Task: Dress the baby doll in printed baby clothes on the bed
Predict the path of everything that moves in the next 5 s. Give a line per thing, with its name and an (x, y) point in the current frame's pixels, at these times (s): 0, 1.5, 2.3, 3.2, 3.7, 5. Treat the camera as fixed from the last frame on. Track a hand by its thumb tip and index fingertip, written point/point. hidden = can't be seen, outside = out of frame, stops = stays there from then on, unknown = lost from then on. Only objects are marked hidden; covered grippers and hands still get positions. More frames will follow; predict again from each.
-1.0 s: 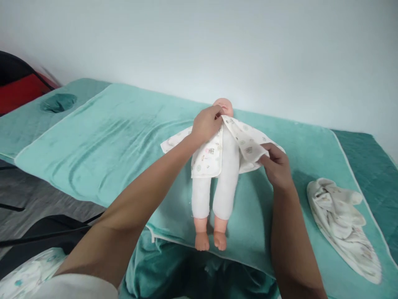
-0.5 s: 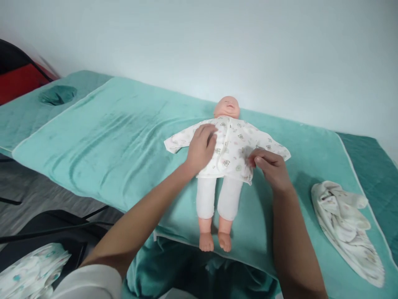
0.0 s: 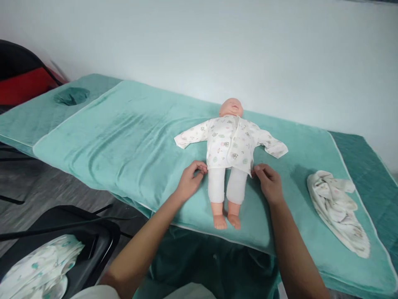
left hand: (201, 171)/(206, 170) (175, 132)/(173, 129) (169, 136)/(173, 133) (189, 146)/(192, 143) (208, 172)/(210, 165) (208, 141)/(214, 143)
right hand: (255, 168)/(253, 176) (293, 144)/(301, 141) (237, 118)/(240, 121) (229, 170)/(232, 149) (249, 172)/(255, 158) unknown

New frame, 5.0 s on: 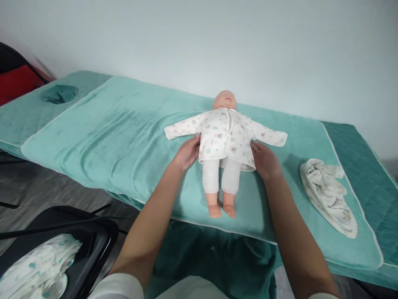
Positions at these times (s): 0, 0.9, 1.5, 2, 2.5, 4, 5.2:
printed baby shirt: (226, 134) (231, 126) (231, 126) (231, 125) (204, 168) stops
printed baby pants: (326, 194) (326, 194) (326, 194) (326, 194) (326, 194) (260, 168) (230, 181)
left hand: (201, 134)/(207, 136) (202, 117)/(212, 117) (179, 123)/(181, 117) (179, 126)/(179, 119) (189, 145)/(188, 138) (230, 176)/(228, 153) (237, 235)/(233, 191)

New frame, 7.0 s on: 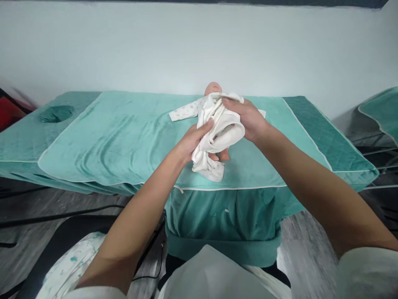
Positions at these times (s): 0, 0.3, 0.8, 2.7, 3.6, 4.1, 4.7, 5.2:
printed baby pants: (216, 135) (217, 151) (223, 166) (222, 147) (216, 145) (213, 146) (214, 149) (217, 144)
left hand: (215, 118)/(222, 124) (221, 133)/(222, 134) (227, 154)/(225, 156) (223, 131)/(225, 128) (218, 128)/(213, 128) (217, 125)/(214, 128) (213, 127)/(213, 123) (213, 131)/(211, 128)
right hand: (219, 97)/(215, 103) (225, 135)/(222, 135) (226, 158)/(228, 158) (239, 129)/(237, 131) (231, 128)/(232, 127) (213, 131)/(218, 132) (212, 139)/(212, 135) (213, 132)/(217, 130)

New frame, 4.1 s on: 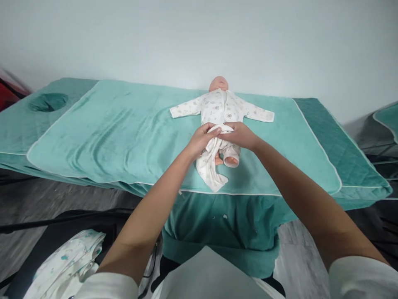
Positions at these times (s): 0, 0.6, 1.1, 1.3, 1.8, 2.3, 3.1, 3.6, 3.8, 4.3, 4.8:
printed baby pants: (216, 152) (217, 154) (220, 149) (220, 149) (229, 156) (229, 160) (224, 162) (223, 160) (222, 159) (219, 155) (218, 148)
left hand: (223, 129)/(219, 131) (217, 130)/(217, 125) (217, 134)/(215, 131) (215, 133)/(214, 129) (225, 149)/(220, 149) (227, 162)/(223, 160) (206, 155)/(208, 155) (207, 151)/(208, 151) (205, 148)/(206, 147) (201, 140)/(202, 139) (203, 128)/(203, 126)
right hand: (217, 136)/(222, 137) (215, 144)/(215, 138) (217, 135)/(222, 133) (215, 144)/(216, 140) (224, 142)/(223, 140) (224, 149)/(221, 148) (216, 152)/(222, 149) (215, 147)/(223, 147) (219, 150)/(222, 148) (218, 147)/(220, 144) (218, 134)/(220, 133)

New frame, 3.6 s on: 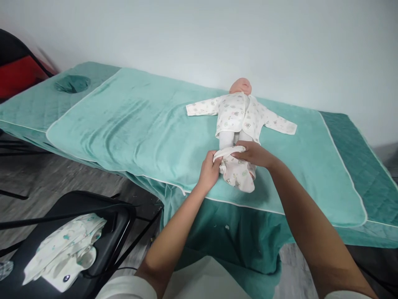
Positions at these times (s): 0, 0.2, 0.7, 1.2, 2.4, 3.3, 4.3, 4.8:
printed baby pants: (236, 169) (235, 167) (232, 163) (232, 154) (232, 155) (231, 157) (230, 154) (237, 152)
left hand: (219, 157)/(220, 156) (219, 153)/(220, 152) (215, 144)/(216, 143) (218, 131)/(219, 129) (215, 138)/(211, 140) (213, 154)/(213, 158) (226, 170)/(228, 165) (218, 146)/(218, 144)
right hand: (230, 154)/(238, 155) (233, 158)/(236, 156) (233, 154)/(234, 151) (233, 140)/(235, 139) (232, 146)/(230, 145) (231, 155)/(228, 151) (231, 148)/(237, 148) (251, 131)/(249, 132)

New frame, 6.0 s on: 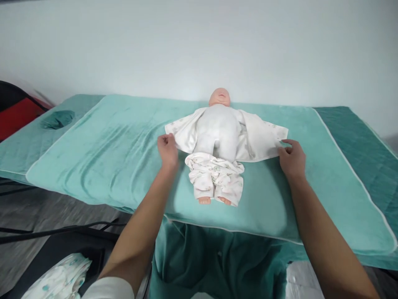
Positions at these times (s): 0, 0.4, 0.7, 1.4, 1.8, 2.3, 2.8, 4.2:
printed baby shirt: (239, 133) (248, 130) stops
printed baby pants: (216, 178) (216, 178) (213, 174) (212, 184) (212, 178) (212, 176) (212, 170) (214, 159)
left hand: (170, 136)/(170, 138) (179, 147)/(179, 142) (193, 151)/(197, 150) (202, 174)/(200, 168) (196, 162)/(195, 161) (199, 157)/(197, 158) (200, 145)/(195, 148) (200, 145)/(199, 135)
right hand: (279, 151)/(280, 143) (256, 145)/(254, 144) (231, 137)/(235, 148) (229, 171)/(229, 169) (232, 171)/(236, 169) (232, 170)/(236, 169) (234, 146)/(237, 149) (229, 145)/(231, 141)

